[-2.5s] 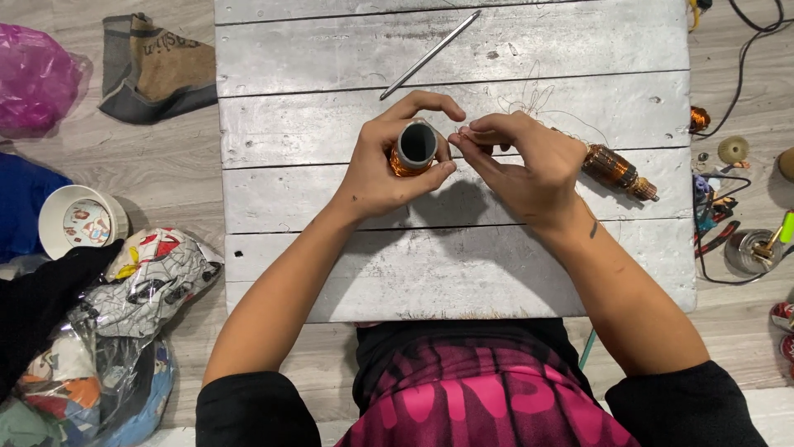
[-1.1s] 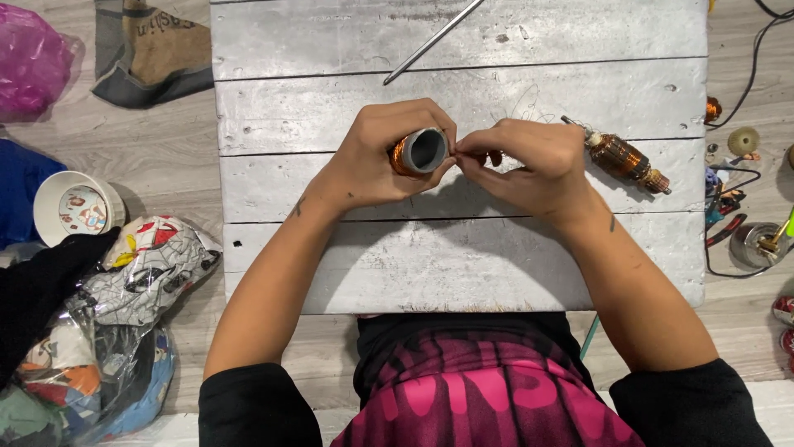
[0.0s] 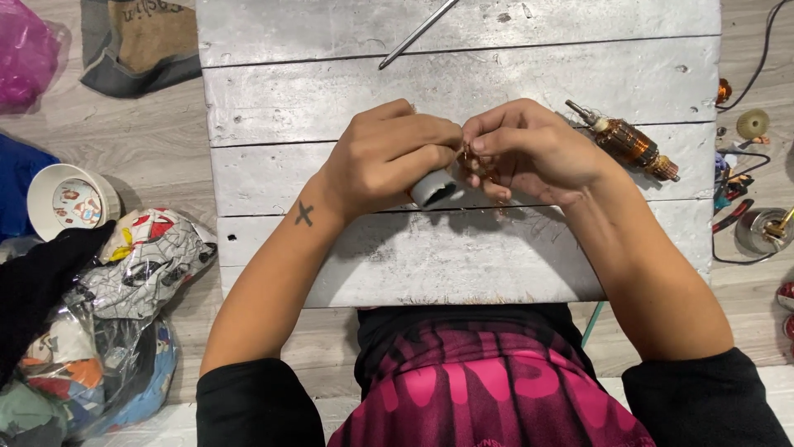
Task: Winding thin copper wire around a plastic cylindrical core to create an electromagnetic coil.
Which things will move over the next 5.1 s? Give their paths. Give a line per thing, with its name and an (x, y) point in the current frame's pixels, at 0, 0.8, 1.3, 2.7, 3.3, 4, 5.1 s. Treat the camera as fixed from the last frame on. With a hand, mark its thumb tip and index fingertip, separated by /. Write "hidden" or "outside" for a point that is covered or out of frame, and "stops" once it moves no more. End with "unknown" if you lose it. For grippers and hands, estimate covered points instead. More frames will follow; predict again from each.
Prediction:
grey plastic tube wound with copper wire: (431, 187) (395, 121) (398, 111) (414, 108) (415, 106) (412, 107) (401, 98)
loose tangled strand of thin copper wire: (474, 164) (456, 134) (456, 132) (465, 153) (445, 149) (442, 156) (437, 139)
left hand: (466, 158)/(448, 166) (455, 123)/(437, 125) (452, 122)/(438, 124) (458, 134)/(439, 127) (456, 135)/(441, 123) (450, 130)/(438, 115) (445, 114)/(433, 106)
right hand: (480, 150)/(464, 165) (458, 132)/(463, 132) (461, 133)/(461, 126) (476, 111)/(475, 111) (471, 121)/(464, 123) stops

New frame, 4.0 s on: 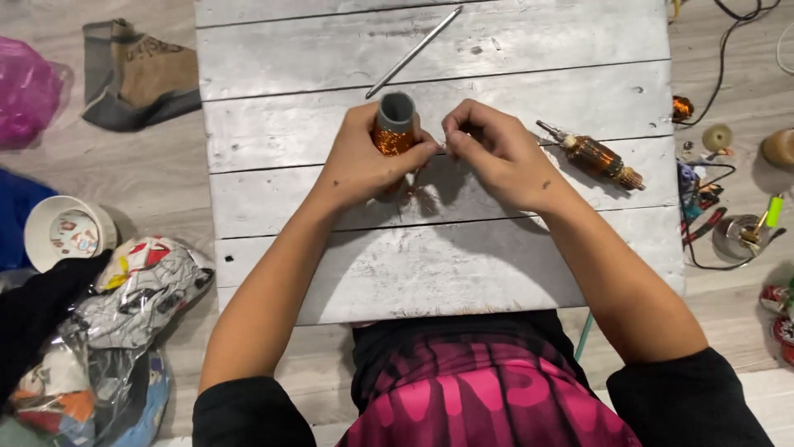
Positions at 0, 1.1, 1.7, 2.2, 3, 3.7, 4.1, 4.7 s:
grey plastic tube wound with copper wire: (395, 128) (385, 120) (390, 127) (400, 137) (392, 138) (397, 153) (383, 136) (384, 127)
loose tangled strand of thin copper wire: (424, 171) (418, 156) (423, 141) (435, 122) (439, 134) (436, 158) (428, 167) (421, 164)
left hand: (430, 147)/(419, 135) (424, 133)/(413, 127) (428, 123)/(410, 126) (432, 121)/(421, 128) (439, 144)/(420, 139) (433, 171)/(422, 167) (436, 158)/(418, 154) (433, 145)/(413, 141)
right hand: (451, 136)/(444, 139) (448, 139)/(445, 137) (449, 130)/(455, 131) (442, 130)/(447, 128) (468, 122)/(471, 117) (451, 158)/(444, 169) (475, 153)/(468, 161) (450, 142)/(448, 119)

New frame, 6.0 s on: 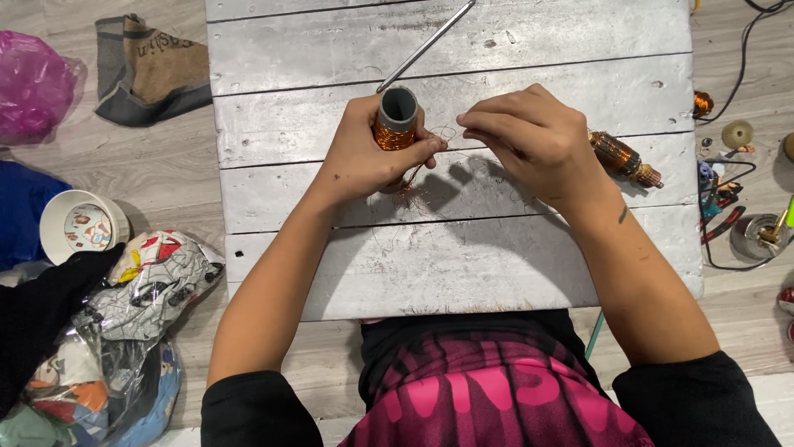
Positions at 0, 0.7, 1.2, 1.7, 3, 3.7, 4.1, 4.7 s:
grey plastic tube wound with copper wire: (396, 123) (398, 126) (402, 126) (395, 115) (394, 122) (410, 119) (404, 105) (483, 99)
loose tangled strand of thin copper wire: (422, 165) (421, 166) (421, 167) (416, 163) (436, 143) hidden hidden (442, 128)
left hand: (446, 143)/(421, 142) (435, 156)/(426, 144) (431, 145)/(422, 135) (436, 123)/(421, 122) (430, 126)/(426, 95) (426, 79)/(419, 74) (428, 77)/(422, 74) (437, 106)/(404, 15)
right hand: (470, 124)/(463, 121) (462, 130)/(462, 132) (467, 133)/(472, 141) (487, 135)/(486, 144) (437, 105)/(431, 113) (422, 183)/(409, 98) (417, 183)/(408, 99) (478, 140)/(472, 64)

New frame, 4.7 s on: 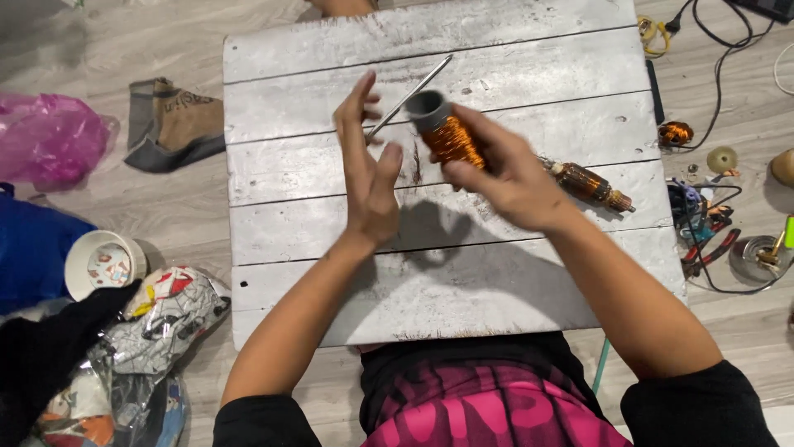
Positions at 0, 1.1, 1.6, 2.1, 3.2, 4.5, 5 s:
grey plastic tube wound with copper wire: (449, 139) (476, 141) (473, 145) (465, 147) (477, 160) (480, 151) (474, 151)
loose tangled strand of thin copper wire: (416, 164) (413, 151) (413, 146) (385, 161) (424, 184) (424, 175) (398, 170)
left hand: (403, 147)/(378, 76) (428, 156)/(434, 139) (417, 148)/(428, 145) (419, 149)/(423, 144) (433, 187)/(440, 183) (427, 177)/(440, 159) (429, 174)/(416, 155)
right hand: (447, 173)/(439, 111) (474, 153)/(458, 133) (473, 153)/(450, 141) (463, 157)/(443, 145) (477, 170)/(443, 160) (472, 162)/(450, 152) (474, 142)/(447, 147)

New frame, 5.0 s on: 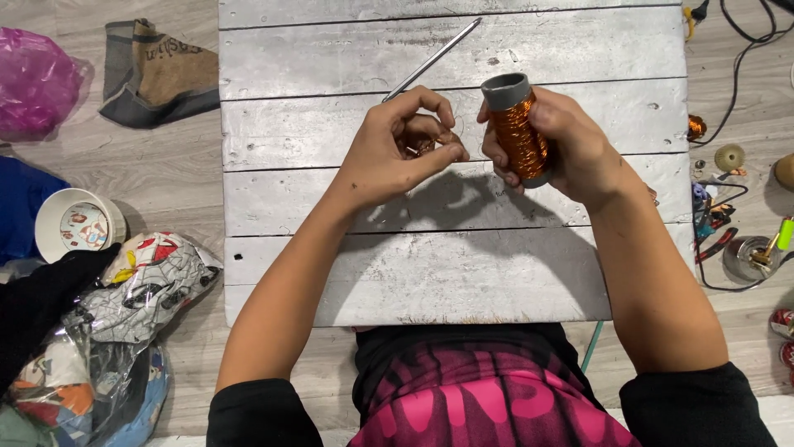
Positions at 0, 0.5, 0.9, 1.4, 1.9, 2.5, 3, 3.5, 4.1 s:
grey plastic tube wound with copper wire: (517, 129) (511, 125) (504, 126) (504, 124) (506, 121) (501, 119) (507, 114) (507, 114) (493, 132)
loose tangled strand of thin copper wire: (428, 145) (422, 136) (418, 161) (416, 156) (426, 124) (414, 130) (418, 152) (421, 159) (432, 122)
left hand: (463, 151)/(450, 130) (465, 129)/(447, 115) (445, 109)/(452, 106) (425, 95)/(428, 84) (439, 122)/(447, 108) (437, 112)/(439, 113) (449, 131)/(469, 109) (456, 129)/(461, 98) (440, 121)/(450, 109)
right hand: (524, 119)/(483, 122) (510, 117)/(482, 109) (502, 123)/(485, 119) (500, 121)/(486, 119) (502, 115)/(488, 112) (495, 110)/(474, 107) (500, 102)/(481, 106) (501, 106)/(481, 102) (488, 135)/(473, 130)

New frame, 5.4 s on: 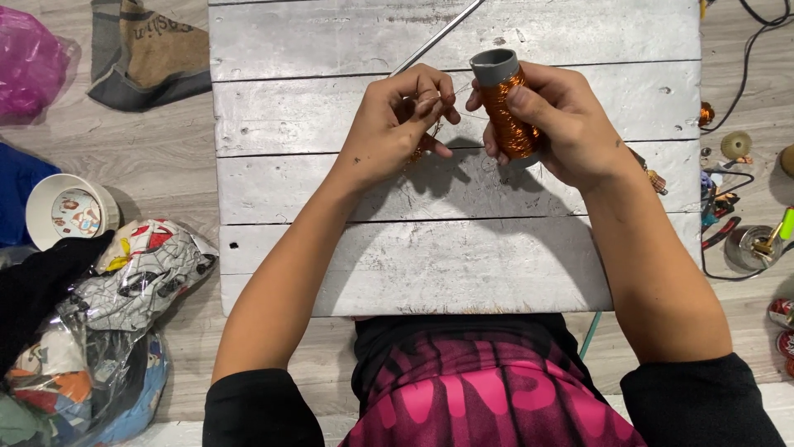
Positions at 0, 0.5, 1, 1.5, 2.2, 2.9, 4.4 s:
grey plastic tube wound with copper wire: (507, 107) (507, 104) (515, 102) (520, 108) (505, 129) (515, 119) (496, 123)
loose tangled strand of thin copper wire: (429, 132) (439, 143) (437, 150) (424, 163) (420, 150) (439, 110) (449, 172)
left hand: (450, 101)/(428, 118) (439, 103)/(441, 100) (453, 132)/(469, 106) (456, 133)/(463, 125) (457, 114)/(456, 105) (453, 99)/(461, 96) (461, 122)/(465, 108)
right hand: (508, 96)/(479, 94) (501, 100)/(480, 100) (513, 114)/(487, 93) (523, 126)/(497, 100) (511, 148)/(480, 130) (528, 124)/(487, 109) (496, 130)/(468, 119)

